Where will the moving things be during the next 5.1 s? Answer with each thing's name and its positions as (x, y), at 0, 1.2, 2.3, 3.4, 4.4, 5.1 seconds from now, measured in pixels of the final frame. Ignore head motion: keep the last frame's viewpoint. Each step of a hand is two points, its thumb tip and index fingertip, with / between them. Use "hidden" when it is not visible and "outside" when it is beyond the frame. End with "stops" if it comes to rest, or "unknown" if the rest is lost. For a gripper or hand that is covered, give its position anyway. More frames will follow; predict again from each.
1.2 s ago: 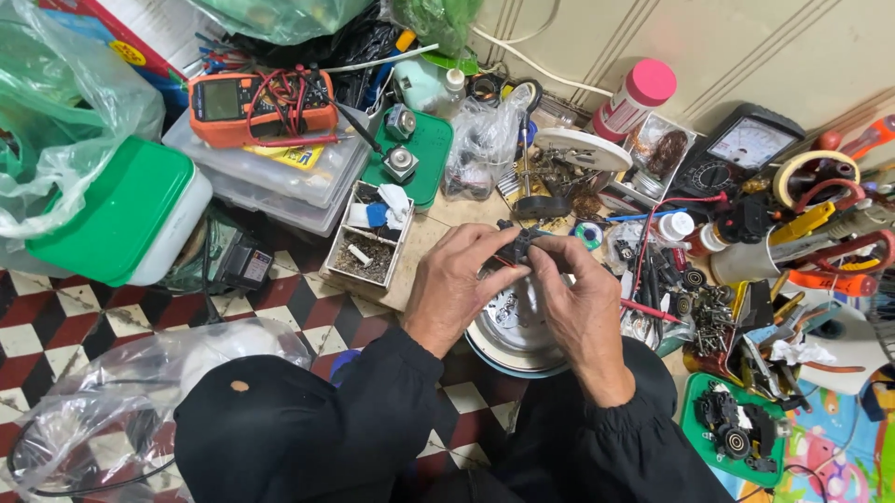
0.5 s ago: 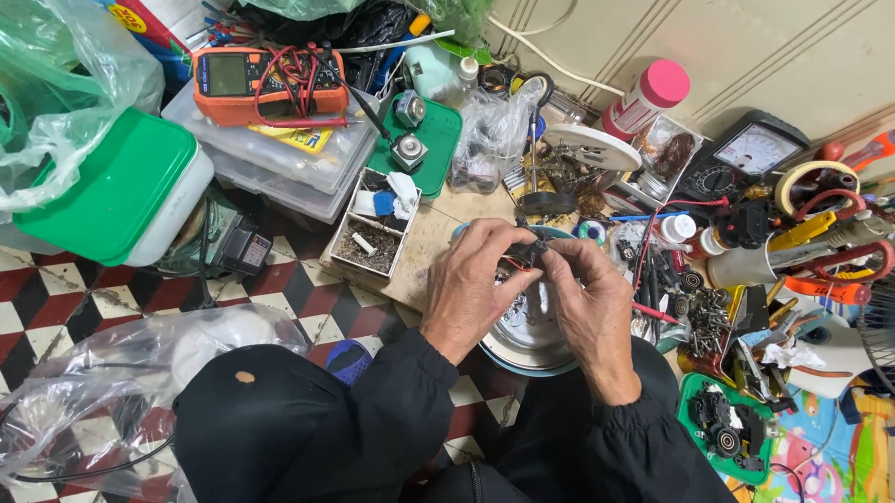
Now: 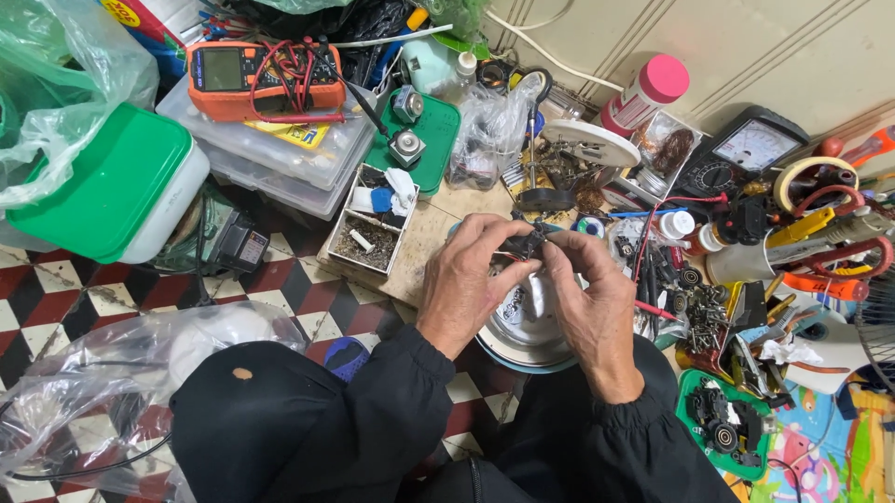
black plastic kettle thermostat switch: (526, 246) (525, 243) (526, 261) (521, 272) (522, 268) (517, 260)
left hand: (534, 266)/(528, 230) (542, 261)/(514, 218) (515, 267)/(524, 229) (519, 281)/(529, 250) (514, 268)/(508, 240) (507, 261)/(500, 236)
right hand: (550, 249)/(549, 236) (544, 264)/(547, 253) (551, 271)/(547, 264) (540, 287)/(546, 273) (548, 274)/(549, 260) (543, 265)/(539, 261)

